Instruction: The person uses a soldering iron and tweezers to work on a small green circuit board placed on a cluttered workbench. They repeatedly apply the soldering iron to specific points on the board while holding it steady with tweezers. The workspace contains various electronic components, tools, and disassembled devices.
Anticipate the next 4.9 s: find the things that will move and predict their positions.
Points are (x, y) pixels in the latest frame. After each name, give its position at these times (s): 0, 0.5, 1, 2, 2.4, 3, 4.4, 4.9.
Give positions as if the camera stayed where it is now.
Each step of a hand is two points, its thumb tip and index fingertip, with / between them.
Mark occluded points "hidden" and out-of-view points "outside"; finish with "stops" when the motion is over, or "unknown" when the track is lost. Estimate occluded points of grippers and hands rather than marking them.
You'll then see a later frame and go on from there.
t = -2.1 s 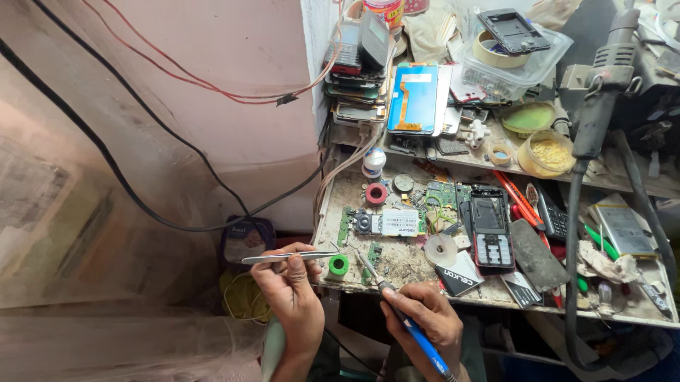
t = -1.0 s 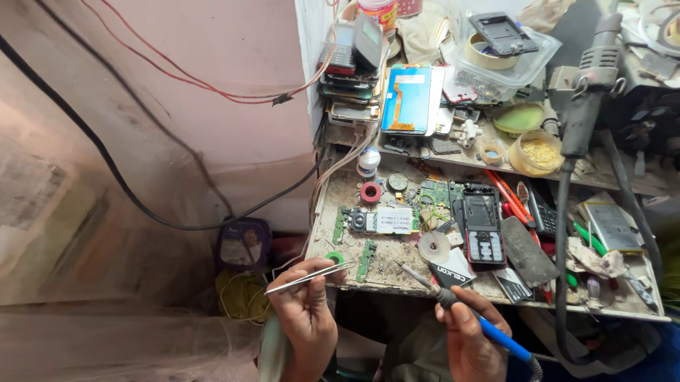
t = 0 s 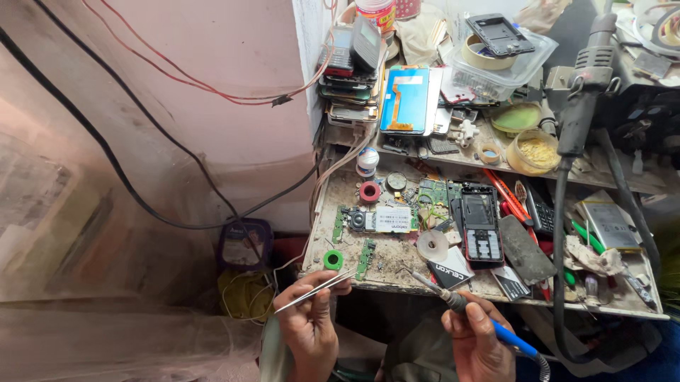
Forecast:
blue-handled soldering iron: (480, 320) (474, 320) (453, 318) (449, 317) stops
metal tweezers: (314, 292) (330, 283) (341, 279) stops
left hand: (325, 292)/(310, 285) (346, 282)/(334, 274) (355, 280)/(344, 274) stops
right hand: (478, 308)/(464, 294) (456, 317)/(463, 298) (430, 312)/(435, 291) stops

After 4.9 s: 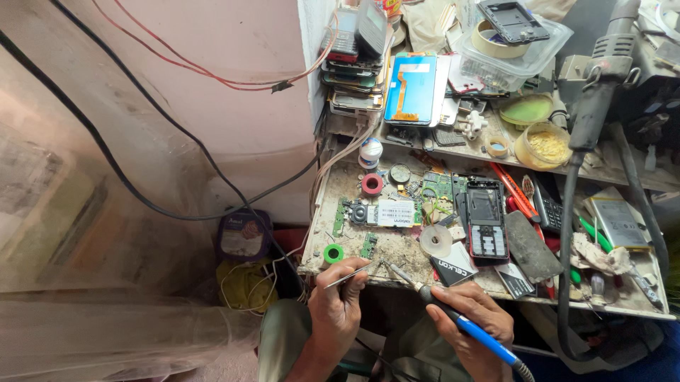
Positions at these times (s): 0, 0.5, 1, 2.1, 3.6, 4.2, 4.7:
blue-handled soldering iron: (452, 314) (453, 314) (453, 313) (428, 329) (451, 315) stops
right hand: (429, 307)/(436, 287) (432, 307)/(439, 286) (430, 306)/(439, 286) (409, 319)/(425, 308) (429, 305)/(437, 286) stops

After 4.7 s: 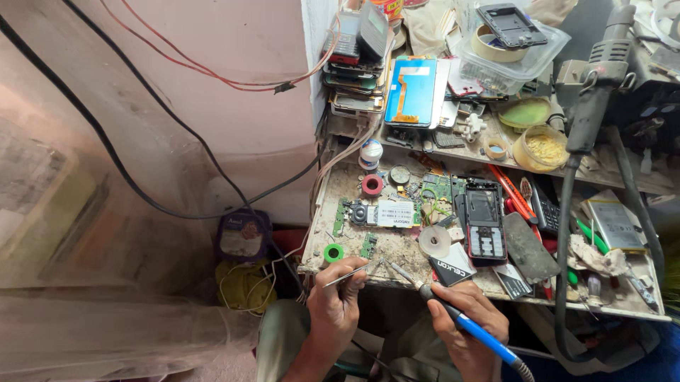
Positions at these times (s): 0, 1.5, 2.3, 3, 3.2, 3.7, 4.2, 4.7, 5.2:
blue-handled soldering iron: (453, 312) (480, 333) (545, 366) (549, 368) (552, 362) (521, 351) (526, 349) (484, 348) (445, 345)
metal tweezers: (348, 275) (342, 277) (458, 209) stops
small green spool: (334, 253) (334, 253) (334, 253) (334, 253) (334, 253) (336, 256) (342, 227) stops
left hand: (361, 274)/(348, 268) (342, 267)/(319, 235) (422, 223)/(403, 226) (449, 218)/(440, 217) (440, 238)/(434, 239) (326, 264)/(312, 245) (345, 239)/(334, 220) (392, 334)/(387, 324) (403, 356)/(401, 345)
right hand: (430, 304)/(438, 284) (457, 322)/(466, 302) (538, 358)/(547, 341) (541, 362)/(548, 345) (550, 365)/(558, 343) (507, 355)/(513, 326) (512, 349)/(516, 324) (452, 345)/(465, 327) (412, 354)/(427, 335)

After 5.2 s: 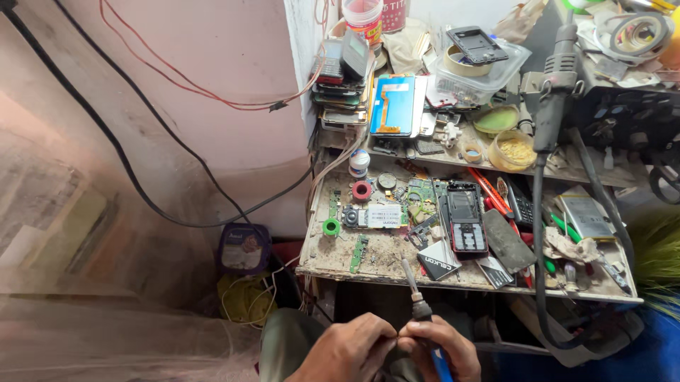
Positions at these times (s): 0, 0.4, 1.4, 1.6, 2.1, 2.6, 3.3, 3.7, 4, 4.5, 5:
blue-handled soldering iron: (429, 334) (423, 329) (425, 306) (425, 307) (425, 307) (425, 308) (423, 306) (420, 305) (422, 303) (423, 303) (420, 309)
left hand: (391, 346)/(388, 334) (380, 334)/(379, 322) (345, 260)/(347, 251) (349, 260)/(349, 253) (351, 261)/(348, 253) (349, 263)/(349, 254) stops
right hand: (399, 344)/(413, 325) (393, 332)/(402, 318) (406, 298)/(414, 278) (406, 299)/(412, 279) (405, 300)/(409, 280) (405, 300)/(408, 280) (405, 299)/(408, 280) (401, 297)/(404, 279) (405, 297)/(405, 277) (405, 294)/(407, 275) (400, 301)/(403, 282)

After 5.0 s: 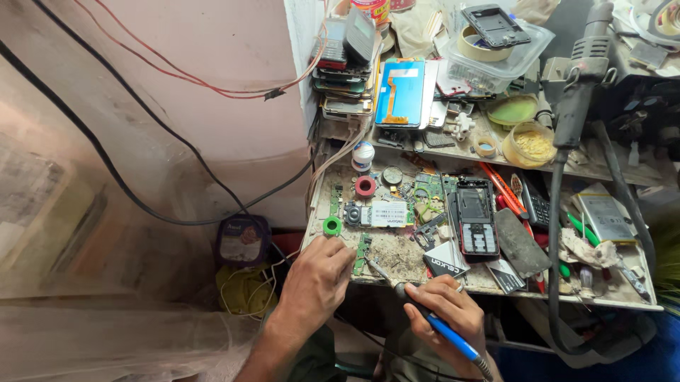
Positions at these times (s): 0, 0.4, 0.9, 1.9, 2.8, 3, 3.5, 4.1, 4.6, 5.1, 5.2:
left hand: (353, 265)/(352, 259) (355, 263)/(355, 249) (354, 264)/(355, 240) (354, 261)/(351, 235) stops

